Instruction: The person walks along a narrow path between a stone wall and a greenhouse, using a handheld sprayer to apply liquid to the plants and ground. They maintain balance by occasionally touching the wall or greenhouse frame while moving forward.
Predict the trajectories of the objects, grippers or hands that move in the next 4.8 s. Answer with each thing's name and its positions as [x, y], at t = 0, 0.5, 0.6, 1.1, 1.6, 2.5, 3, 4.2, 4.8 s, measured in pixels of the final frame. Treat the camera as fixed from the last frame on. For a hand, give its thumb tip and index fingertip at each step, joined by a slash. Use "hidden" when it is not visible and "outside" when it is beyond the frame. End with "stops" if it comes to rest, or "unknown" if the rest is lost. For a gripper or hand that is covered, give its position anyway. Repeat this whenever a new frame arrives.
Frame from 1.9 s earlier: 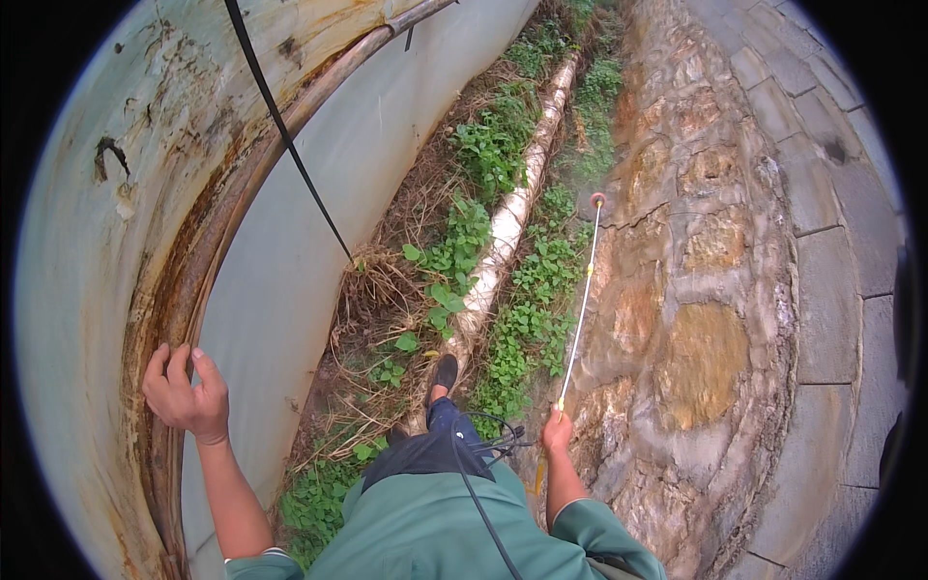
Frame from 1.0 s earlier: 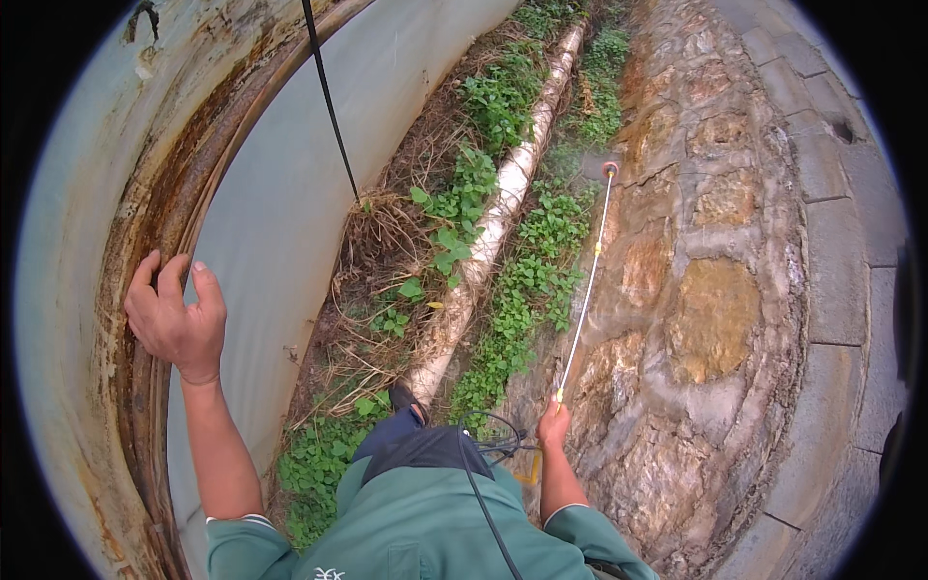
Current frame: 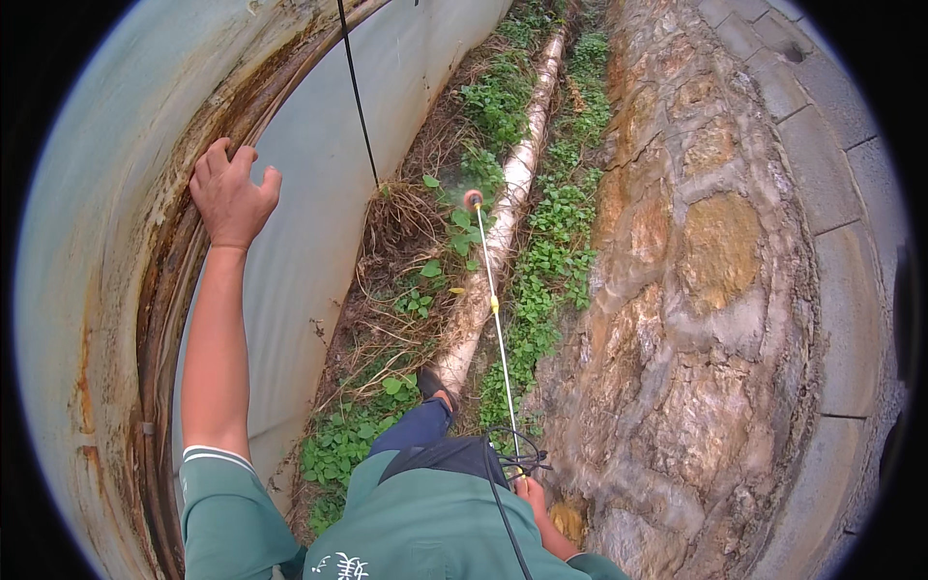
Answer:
spray wand with orange nozzle and yellow fittings: [494, 304] [515, 237] [533, 242] [483, 356] [589, 302] [549, 452] [490, 422] [515, 508] [415, 535]
left hand: [263, 169]/[250, 157] [178, 352]/[159, 335] [170, 400]/[153, 387] [176, 383]/[161, 370] [170, 380]/[163, 373] [173, 440]/[158, 427] [184, 579]/[173, 576] [184, 572]/[180, 571] outside/[184, 577]
right hand: [514, 476]/[515, 484] [520, 436]/[523, 444] [517, 435]/[519, 445] [510, 518]/[513, 526] [535, 460]/[529, 472] [502, 569]/[499, 574] [489, 572]/outside outside outside

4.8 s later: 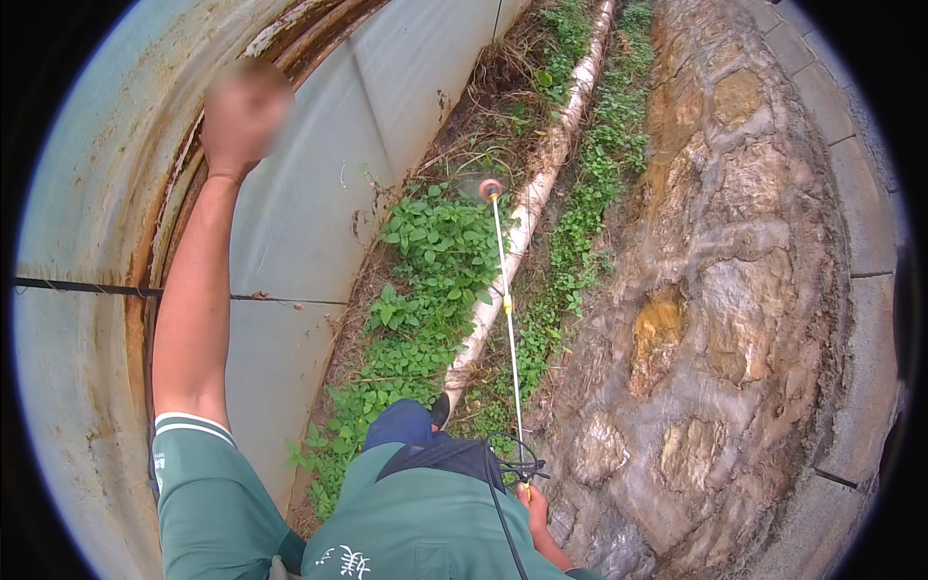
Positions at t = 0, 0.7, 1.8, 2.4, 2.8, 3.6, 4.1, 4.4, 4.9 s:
spray wand with orange nozzle and yellow fittings: [508, 303] [436, 350] [406, 391] [475, 391] [458, 423] [531, 492] [527, 486] [445, 466] [438, 496]
left hand: [279, 94]/[273, 90] [165, 443]/[147, 434] [168, 480]/[158, 476] [169, 475]/[161, 473] [170, 467]/[159, 463] [166, 564]/[159, 564] [170, 566]/[167, 565] stops
right hand: [522, 484]/[522, 495] [507, 520]/[515, 524] [461, 559]/[472, 563] [456, 538]/[454, 546] [440, 545]/[438, 554] [466, 577]/outside [466, 570]/[460, 573] [429, 576]/[425, 579] outside

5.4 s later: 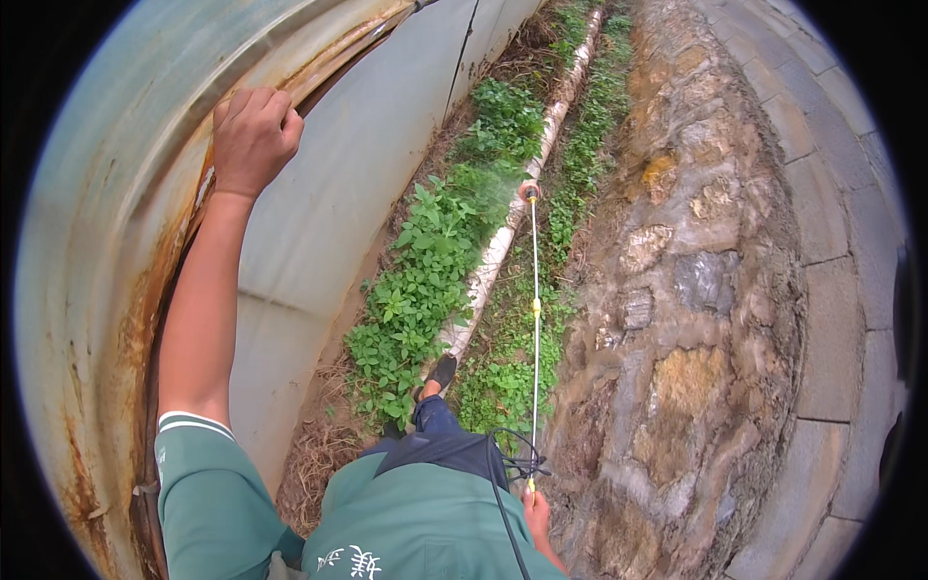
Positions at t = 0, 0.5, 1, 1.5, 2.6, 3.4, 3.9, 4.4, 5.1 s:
spray wand with orange nozzle and yellow fittings: [536, 307] [478, 350] [453, 354] [429, 350] [583, 357] [550, 357] [521, 417] [511, 422] [499, 501]
left hand: [288, 109]/[284, 109] [217, 401]/[200, 387] [198, 424]/[173, 412] [169, 532]/[154, 527] [147, 530]/[136, 525] [144, 531]/[131, 526] [143, 530]/[135, 528] [142, 529]/[136, 524] [157, 530]/[148, 527]
right hand: [527, 489]/[524, 498] [512, 518]/[515, 530] [522, 526]/[531, 531] [498, 523]/[509, 525] [517, 488]/[512, 495] [495, 476]/[491, 484] [490, 538]/[486, 548] [471, 544]/[469, 552] outside

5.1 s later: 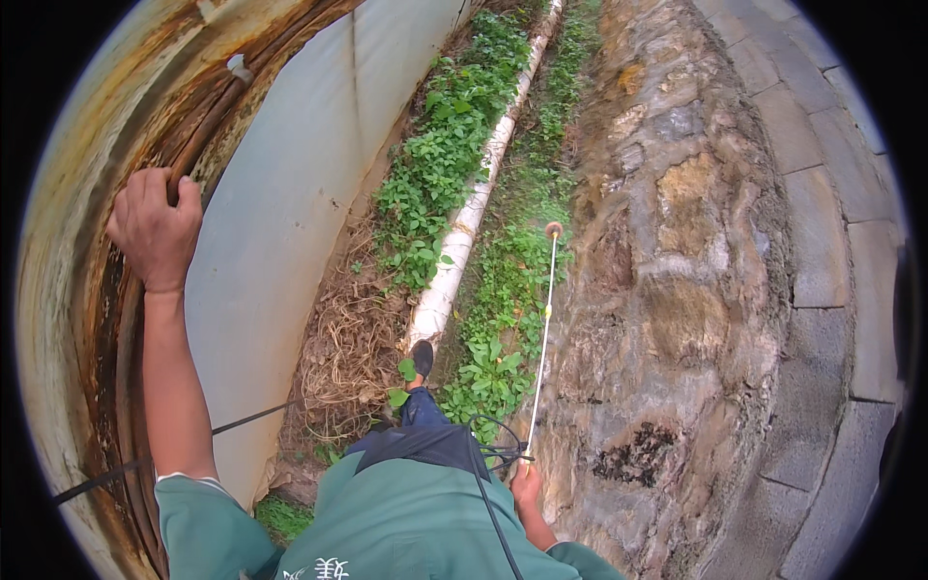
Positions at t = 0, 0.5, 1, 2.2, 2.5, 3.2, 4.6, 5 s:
spray wand with orange nozzle and yellow fittings: [548, 312] [526, 328] [581, 315] [530, 281] [472, 317] [455, 360] [438, 464] [509, 460]
left hand: [176, 180]/[166, 176] [187, 172]/[177, 167] [191, 170]/[180, 163] [211, 556]/[203, 559] [144, 524]/[131, 522] [154, 523]/[144, 521] outside outside
right hand: [521, 459]/[518, 473] [508, 491]/[505, 499] [533, 473]/[524, 487] [487, 471]/[481, 481] [462, 493]/[459, 504] [455, 520]/[456, 526] [457, 562]/[455, 569] [467, 547]/[467, 549]

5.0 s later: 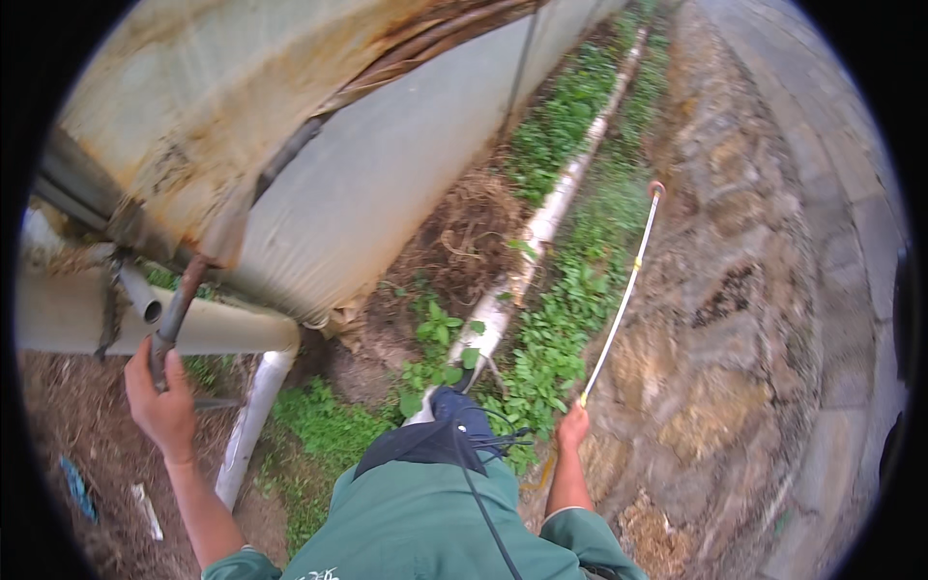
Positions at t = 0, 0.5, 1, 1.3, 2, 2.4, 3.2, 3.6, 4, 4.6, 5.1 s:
spray wand with orange nozzle and yellow fittings: [638, 264] [625, 296] [576, 352] [523, 353] [452, 436] [579, 399] [510, 426] [557, 392] [646, 317] [536, 467] [488, 504]
left hand: [169, 355]/[147, 338] [173, 354]/[152, 335] [176, 355]/[153, 335] [176, 361]/[152, 340] [179, 353]/[159, 329] [177, 331]/[157, 306] [186, 335]/[164, 305] [179, 342]/[157, 314] [174, 342]/[153, 317] [175, 327]/[154, 299] [174, 325]/[155, 292]
right hand: [577, 402]/[571, 415] [568, 422]/[558, 437] [525, 491]/[518, 500] [503, 523]/[499, 535] [468, 571]/[471, 579] [498, 523]/[493, 529] [469, 533]/[468, 539] [505, 494]/[498, 504] [571, 432]/[555, 444] [467, 571]/[459, 578] outside

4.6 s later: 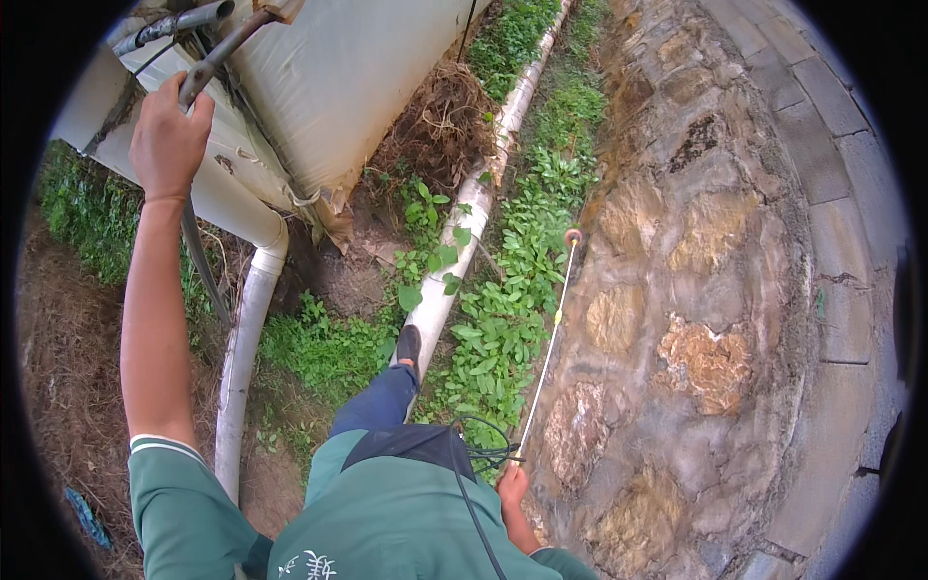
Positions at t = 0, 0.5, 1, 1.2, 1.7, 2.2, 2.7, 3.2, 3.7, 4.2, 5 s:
spray wand with orange nozzle and yellow fittings: [558, 316] [518, 369] [480, 322] [454, 372] [373, 426] [290, 347] [259, 383] [188, 407] [214, 399] [140, 336] [154, 360]
left hand: [199, 91]/[184, 70] [202, 84]/[189, 62] [201, 119]/[159, 79] [199, 171]/[164, 136] [233, 409]/[235, 413] [285, 499]/[288, 501] [299, 515]/[299, 516] [291, 518]/[291, 516] [305, 524]/[305, 523] [306, 516]/[306, 514] [309, 518]/[311, 516]
right hand: [513, 458]/[506, 471] [500, 519]/[496, 530] [496, 503]/[492, 517] [491, 528]/[491, 542] [484, 558]/[490, 572] [439, 526]/[452, 532] [412, 524]/[426, 535] [337, 493]/[356, 501] [370, 505]/[385, 508] [312, 483]/[329, 487] [325, 474]/[340, 477]

